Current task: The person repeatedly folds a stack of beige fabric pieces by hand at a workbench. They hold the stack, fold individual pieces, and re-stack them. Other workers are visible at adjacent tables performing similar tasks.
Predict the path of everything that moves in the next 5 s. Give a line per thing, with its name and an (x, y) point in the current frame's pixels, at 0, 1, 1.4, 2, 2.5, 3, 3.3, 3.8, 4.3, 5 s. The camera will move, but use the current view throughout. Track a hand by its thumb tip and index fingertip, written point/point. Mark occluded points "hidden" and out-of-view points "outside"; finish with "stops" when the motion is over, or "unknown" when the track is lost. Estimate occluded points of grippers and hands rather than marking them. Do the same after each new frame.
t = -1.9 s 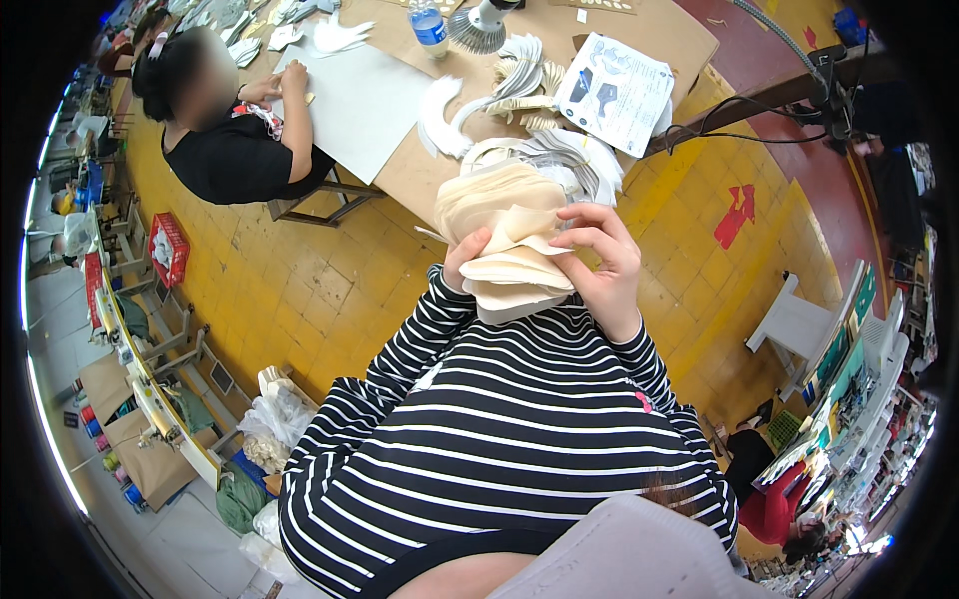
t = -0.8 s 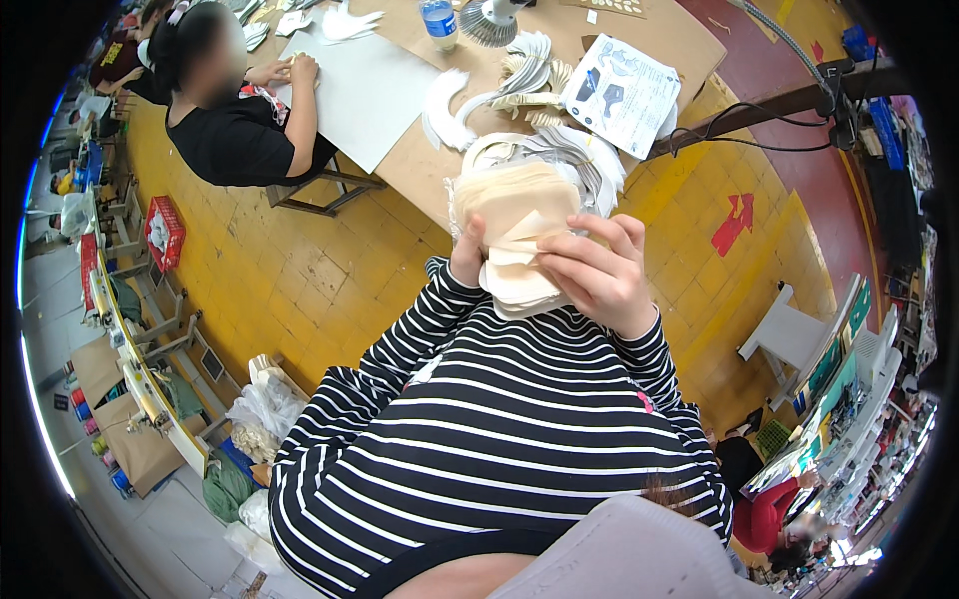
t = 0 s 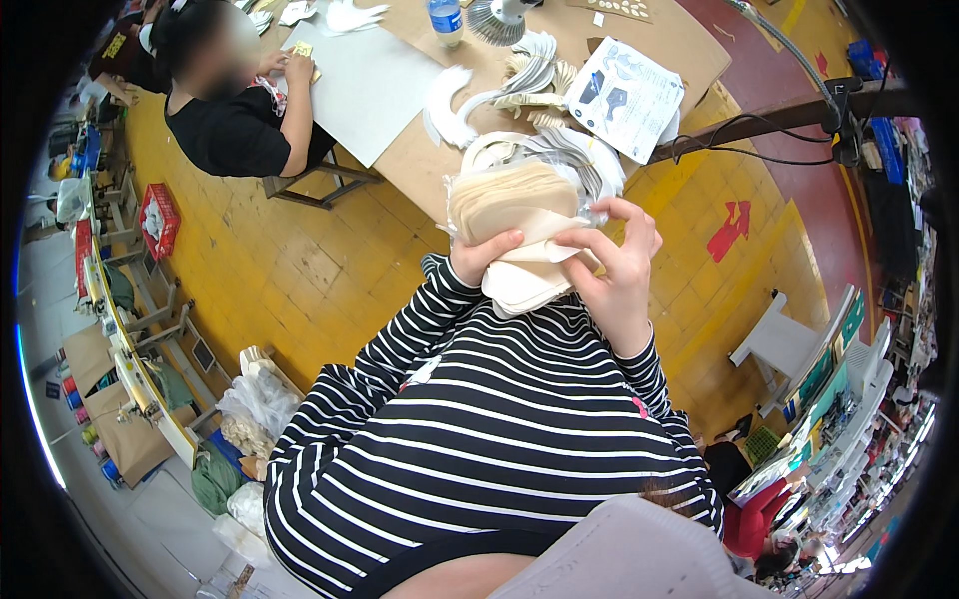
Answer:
left hand: (516, 236)/(520, 205) (505, 228)/(520, 201) (490, 223)/(516, 199) (498, 229)/(513, 201) (499, 232)/(514, 205) (482, 217)/(513, 195) (497, 226)/(515, 200) (497, 222)/(518, 198) (510, 230)/(526, 202) (513, 236)/(521, 209)
right hand: (575, 253)/(568, 239) (561, 251)/(563, 239) (562, 264)/(556, 253) (564, 267)/(556, 250) (559, 250)/(565, 236) (555, 261)/(561, 247) (561, 249)/(570, 219) (558, 253)/(562, 231) (562, 237)/(568, 205) (562, 238)/(575, 227)

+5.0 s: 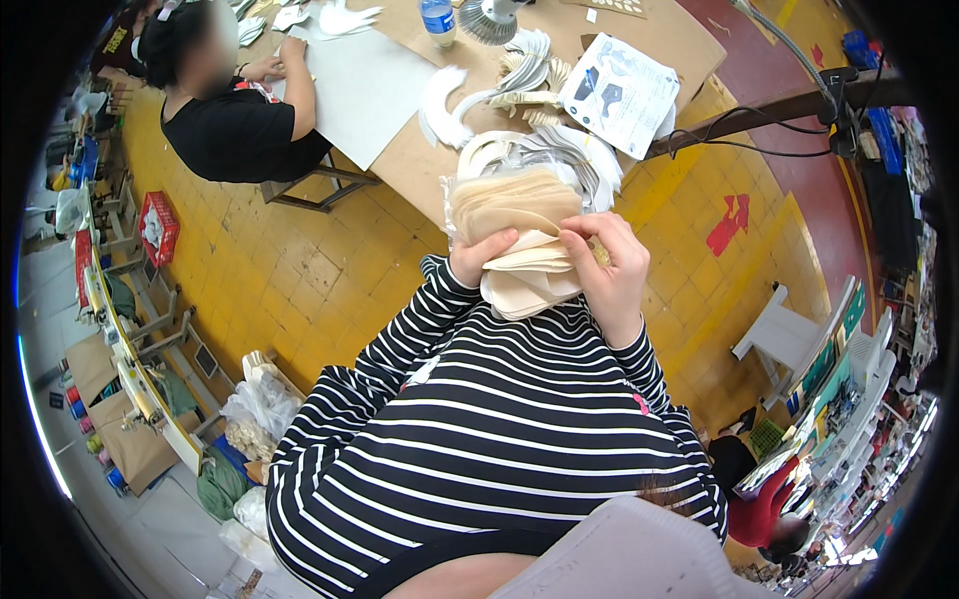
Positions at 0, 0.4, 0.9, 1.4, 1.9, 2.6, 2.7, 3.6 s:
left hand: (511, 235)/(519, 208) (517, 244)/(520, 212) (458, 221)/(513, 196) (501, 222)/(518, 198) (485, 215)/(512, 196) (499, 227)/(513, 201) (503, 229)/(514, 200) (480, 217)/(513, 200)
right hand: (560, 237)/(573, 225) (566, 236)/(570, 226) (562, 250)/(561, 232) (559, 249)/(564, 231) (564, 244)/(566, 230) (566, 238)/(572, 210) (565, 236)/(574, 204) (560, 247)/(562, 225)

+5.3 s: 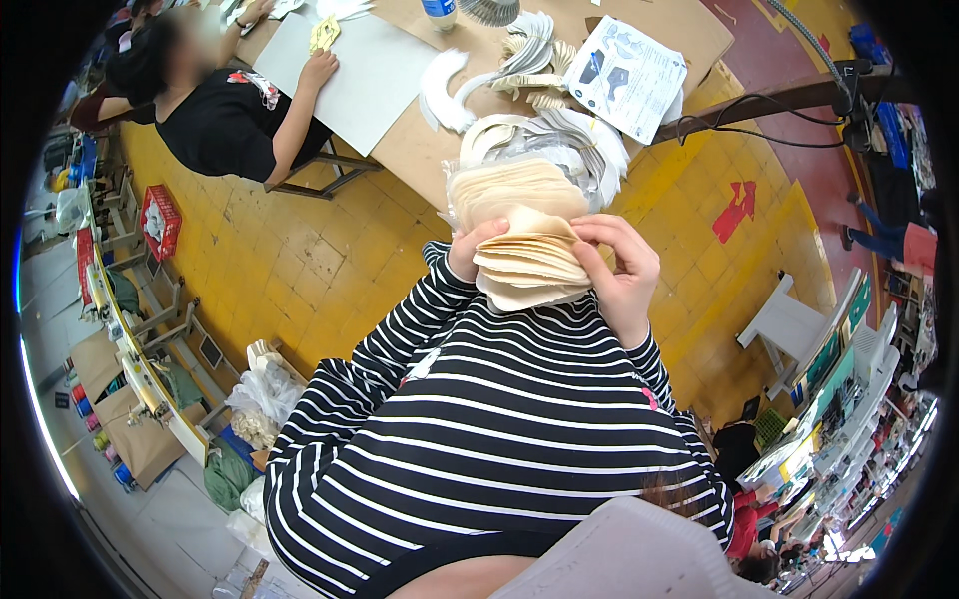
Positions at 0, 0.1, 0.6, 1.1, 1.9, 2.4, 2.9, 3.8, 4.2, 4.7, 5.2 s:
stack of beige fabric pieces: (524, 234) (527, 235) (525, 225) (522, 223) (518, 230) (519, 231) (520, 228) (520, 233) (518, 226) (517, 214) (519, 229)
left hand: (497, 223)/(518, 206) (502, 224)/(520, 206) (505, 217)/(521, 190) (481, 201)/(519, 185) (495, 213)/(525, 195) (471, 201)/(517, 188) (505, 222)/(522, 194) (485, 214)/(515, 193) (502, 214)/(522, 189) (487, 194)/(515, 182) (485, 213)/(511, 200)
right hand: (577, 241)/(578, 226) (579, 244)/(580, 224) (573, 227)/(588, 205) (575, 234)/(581, 224) (563, 231)/(564, 218) (570, 228)/(570, 209) (562, 224)/(582, 207) (574, 230)/(564, 218) (560, 222)/(558, 216) (564, 224)/(565, 220) (560, 248)/(558, 240)

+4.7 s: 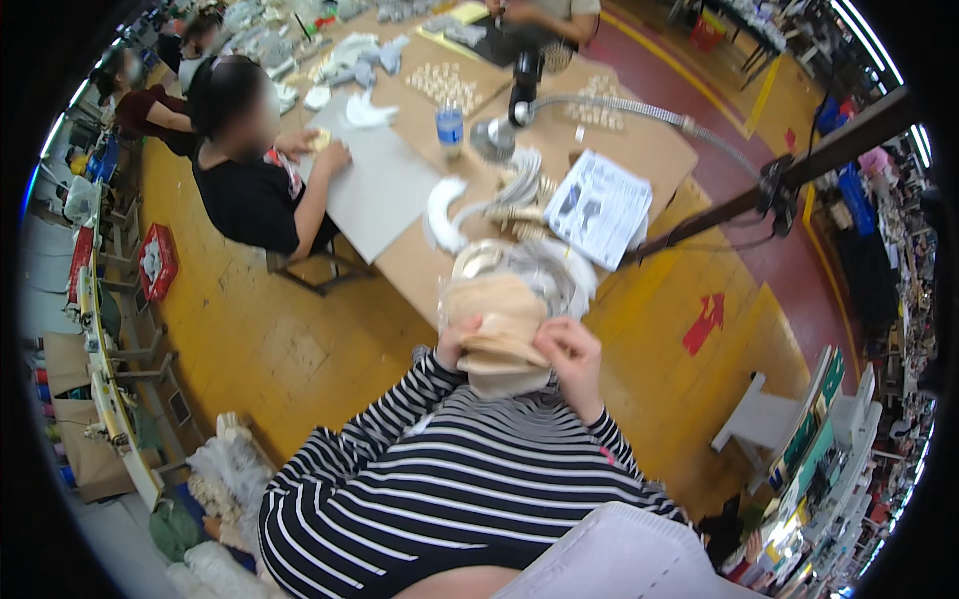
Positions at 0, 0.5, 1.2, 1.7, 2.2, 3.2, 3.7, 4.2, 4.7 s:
left hand: (475, 315)/(498, 306) (471, 331)/(494, 322) (471, 332)/(500, 318) (484, 334)/(504, 321) (485, 336)/(503, 321) (472, 331)/(498, 316) (484, 331)/(508, 312) (456, 316)/(500, 312) (486, 334)/(503, 315)
right hand: (537, 342)/(539, 340) (533, 361)/(532, 355) (531, 359)/(530, 358) (535, 357)/(536, 348) (537, 355)/(542, 344) (539, 357)/(538, 346) (544, 347)/(547, 326) (540, 352)/(540, 349) (545, 344)/(550, 323)

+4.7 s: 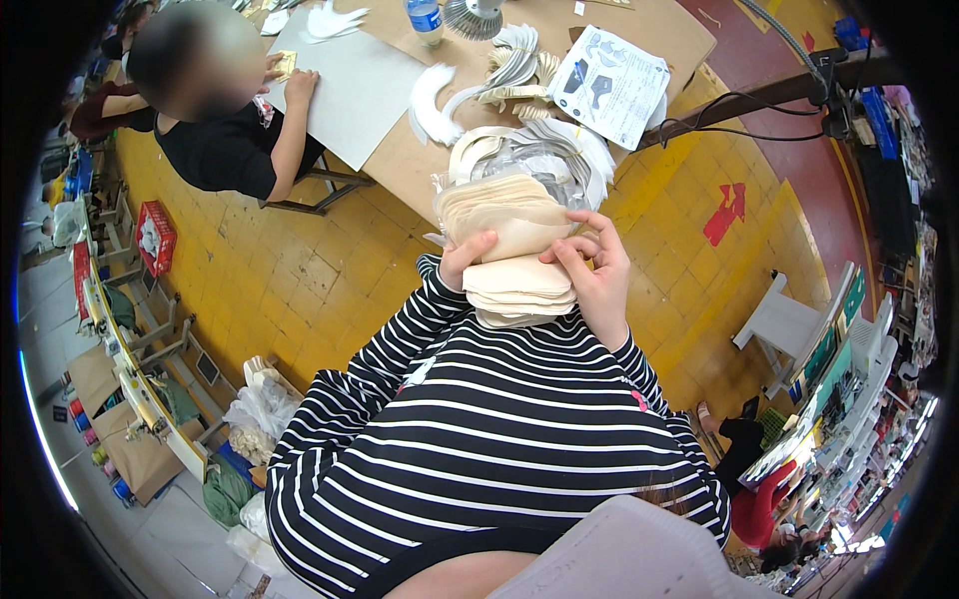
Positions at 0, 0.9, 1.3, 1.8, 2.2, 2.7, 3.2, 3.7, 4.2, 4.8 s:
left hand: (491, 235)/(509, 210) (495, 243)/(507, 219) (498, 244)/(509, 218) (476, 234)/(506, 219) (448, 221)/(509, 214) (489, 239)/(516, 217) (466, 222)/(510, 215) (470, 222)/(506, 218) (483, 232)/(513, 209) (455, 225)/(514, 214)
right hand: (560, 242)/(565, 217) (562, 249)/(565, 238) (566, 242)/(572, 231) (565, 261)/(562, 245) (563, 258)/(565, 247) (560, 252)/(563, 237) (557, 266)/(561, 258) (561, 264)/(553, 256) (572, 264)/(562, 249) (552, 259)/(552, 250)

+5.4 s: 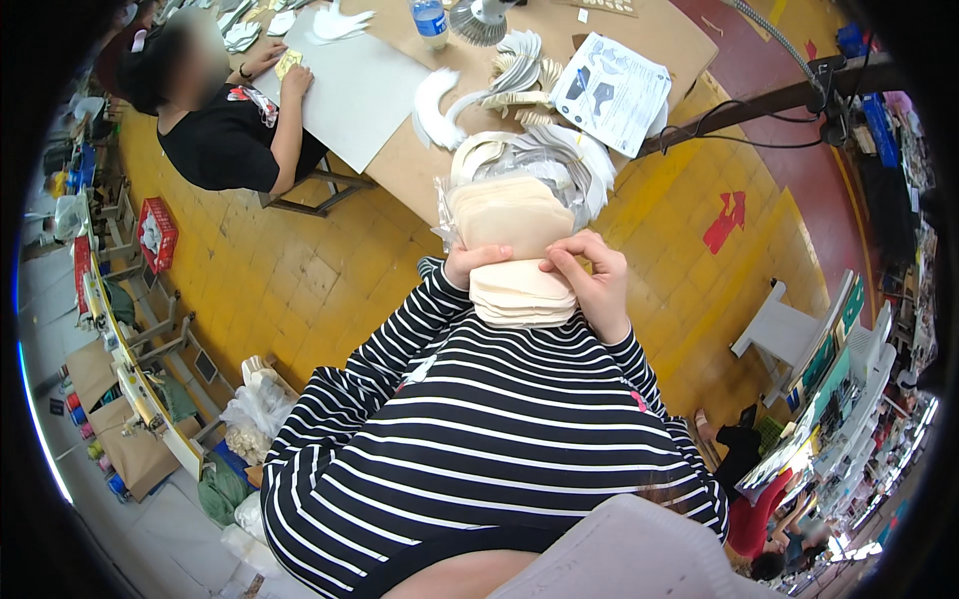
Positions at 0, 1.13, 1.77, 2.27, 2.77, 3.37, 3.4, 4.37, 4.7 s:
stack of beige fabric pieces: (515, 252) (507, 220) stops
left hand: (505, 251)/(519, 221) (491, 213)/(512, 206) stops
right hand: (551, 257)/(548, 251) (530, 238)/(522, 224) stops

